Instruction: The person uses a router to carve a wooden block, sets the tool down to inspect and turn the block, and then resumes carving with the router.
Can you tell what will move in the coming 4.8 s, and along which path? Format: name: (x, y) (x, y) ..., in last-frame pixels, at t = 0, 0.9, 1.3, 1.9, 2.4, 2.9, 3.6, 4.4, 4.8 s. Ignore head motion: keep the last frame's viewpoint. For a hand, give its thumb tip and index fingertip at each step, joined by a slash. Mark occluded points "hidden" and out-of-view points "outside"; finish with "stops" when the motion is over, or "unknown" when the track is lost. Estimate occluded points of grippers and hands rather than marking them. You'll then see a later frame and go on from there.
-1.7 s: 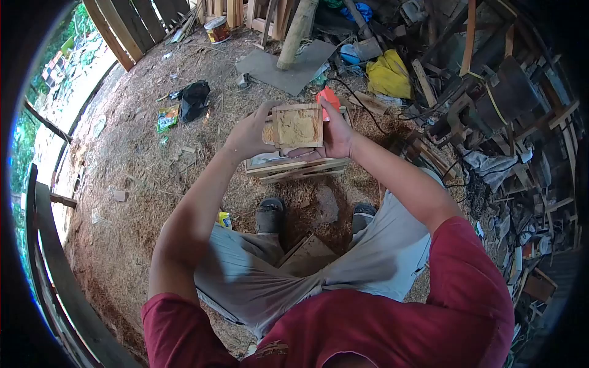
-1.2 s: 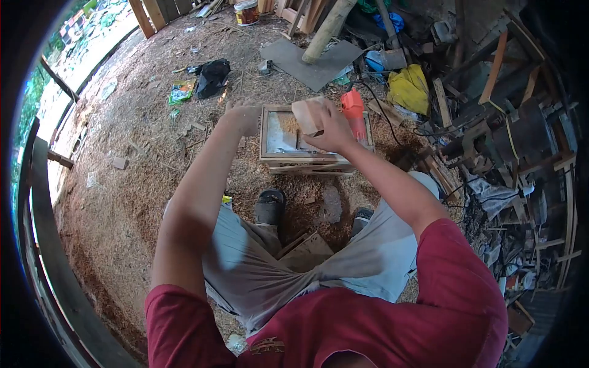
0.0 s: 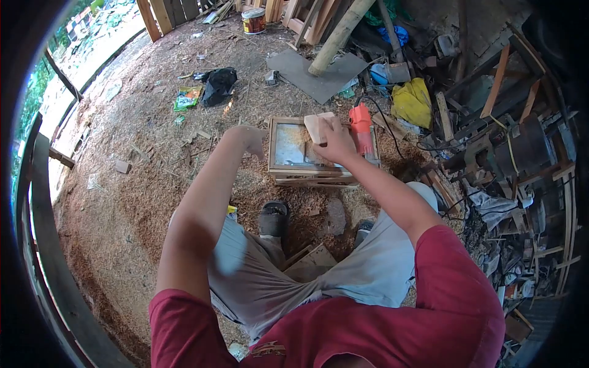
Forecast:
square carved wooden block: (319, 128) (318, 123) (359, 113) (420, 134) (423, 138) (416, 139) (416, 135) (423, 144) (431, 143)
left hand: (262, 161)/(262, 139) (291, 119)/(282, 114) (333, 101)/(329, 91) (403, 133)/(409, 104) (406, 116)/(411, 107) (402, 121)/(406, 108) (397, 119)/(403, 105) (405, 136)/(406, 125) (416, 149)/(418, 121)
right hand: (316, 147)/(323, 118) (318, 149)/(328, 110) (358, 156)/(386, 101) (414, 176)/(451, 136) (412, 178)/(445, 136) (409, 180)/(427, 147) (409, 177)/(425, 162) (457, 143)/(420, 133) (455, 142)/(419, 136)

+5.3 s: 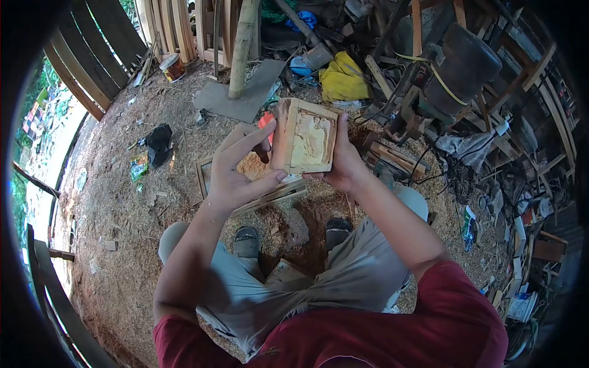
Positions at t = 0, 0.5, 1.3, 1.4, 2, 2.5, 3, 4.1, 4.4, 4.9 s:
square carved wooden block: (306, 136) (305, 127) (294, 139) (294, 140) (290, 145) (291, 151) (291, 143) (298, 139) (299, 140) (294, 139)
left hand: (281, 173)/(274, 125) (265, 156)/(265, 114) (275, 151)/(267, 125) (273, 150)/(267, 128) (266, 150)/(265, 137) (272, 149)/(270, 134) (267, 149)/(265, 129) (284, 155)/(271, 124) (283, 156)/(270, 125) (272, 144)/(263, 123)
right hand: (344, 112)/(296, 126) (359, 112)/(315, 110) (340, 119)/(303, 120) (341, 118)/(300, 120) (332, 120)/(293, 131) (308, 151)/(298, 133) (323, 134)/(305, 133) (292, 158)/(301, 135) (296, 160)/(303, 133) (314, 143)/(304, 139)

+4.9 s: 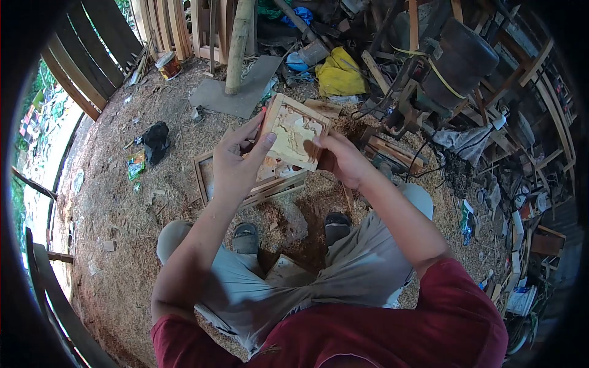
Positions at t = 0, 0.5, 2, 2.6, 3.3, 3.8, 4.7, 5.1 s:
square carved wooden block: (294, 132) (295, 148) (271, 148) (276, 140) (268, 129) (268, 134) (290, 143) (296, 141)
left hand: (272, 137)/(263, 116) (267, 138)/(270, 134) (245, 140)/(249, 128) (248, 152)/(235, 126) (239, 147)/(226, 122) (237, 146)/(224, 122) (263, 166)/(253, 136) (269, 170)/(254, 139)
right hand: (314, 135)/(304, 132) (310, 140)/(307, 134) (290, 188)/(279, 168) (279, 192)/(271, 168) (302, 154)/(304, 139) (306, 155)/(324, 121) (311, 153)/(309, 149) (318, 151)/(315, 139)

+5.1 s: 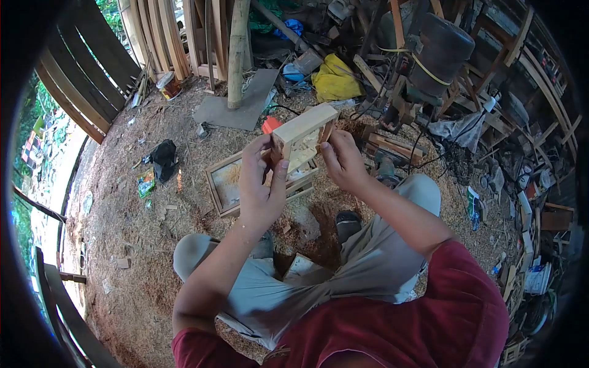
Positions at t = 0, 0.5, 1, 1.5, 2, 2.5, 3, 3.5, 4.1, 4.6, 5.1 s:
square carved wooden block: (304, 137) (316, 138) (319, 140) (318, 139) (290, 143) (286, 142) (284, 141) (288, 140) (282, 132) (272, 133) (250, 159)
left hand: (284, 163)/(268, 136) (293, 175)/(283, 148) (297, 178)/(288, 151) (300, 176)/(289, 151) (258, 144)/(256, 132) (253, 142)/(256, 133) (256, 146)/(253, 132) (256, 145)/(257, 127) (267, 134)/(262, 120) (251, 125)/(260, 124) (217, 156)/(228, 159)
right hand: (323, 145)/(320, 135) (311, 159)/(320, 129) (312, 161)/(324, 128) (312, 162)/(324, 125) (318, 153)/(322, 153) (325, 151)/(323, 158) (318, 151)/(317, 154) (325, 152)/(316, 149) (349, 146)/(356, 151) (359, 172)/(360, 161) (329, 148)/(325, 139)

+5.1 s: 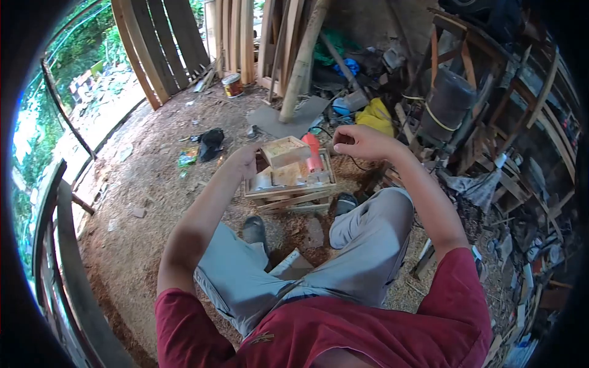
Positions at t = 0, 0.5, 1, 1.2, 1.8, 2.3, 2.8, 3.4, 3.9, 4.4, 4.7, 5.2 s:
orange trim router: (312, 152) (312, 152) (311, 151) (310, 151) (322, 143) (326, 140) (319, 136) (318, 147) (308, 146) (302, 148) (311, 146) (318, 137)
left hand: (263, 142)/(269, 147) (263, 138)/(271, 145) (275, 141)/(279, 147) (277, 148)/(281, 152) (284, 154)/(286, 154) (280, 149)/(280, 146) (277, 143)/(280, 141) (283, 132)/(285, 130) (307, 142)/(309, 132) (304, 141)/(305, 133) (295, 134)/(295, 121) (294, 180)/(286, 147)
right hand: (337, 149)/(338, 145) (327, 147)/(329, 146) (314, 154)/(320, 156) (305, 158)/(313, 156) (322, 145)/(320, 148) (330, 138)/(322, 142) (325, 139)/(317, 139) (313, 159)/(312, 153) (305, 168)/(305, 160) (301, 169)/(301, 161) (307, 160)/(306, 152) (317, 145)/(320, 136)

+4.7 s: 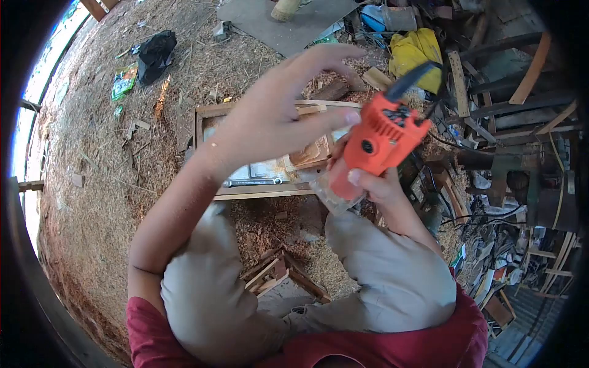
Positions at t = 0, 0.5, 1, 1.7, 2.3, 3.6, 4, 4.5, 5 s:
square carved wooden block: (308, 147) (305, 136) (322, 141) (324, 135) (327, 135) (332, 133) (333, 134) (335, 134) (329, 134)
orange trim router: (375, 147) (404, 131) (400, 133) (401, 135) (394, 142) (410, 141) (411, 139) (408, 137) (399, 127)
left hand: (348, 115)/(356, 63) (301, 180)/(292, 102) (312, 159)/(329, 97) (320, 170)/(313, 104) (321, 164)/(318, 101) (323, 165)/(321, 104) unknown
right hand: (351, 176)/(346, 137) (385, 141)/(391, 107) (381, 140)/(394, 105) (384, 139)/(395, 108) (388, 149)/(391, 112) (425, 126)/(404, 123) (429, 128)/(401, 122) (403, 140)/(391, 118) (375, 136)/(392, 100)

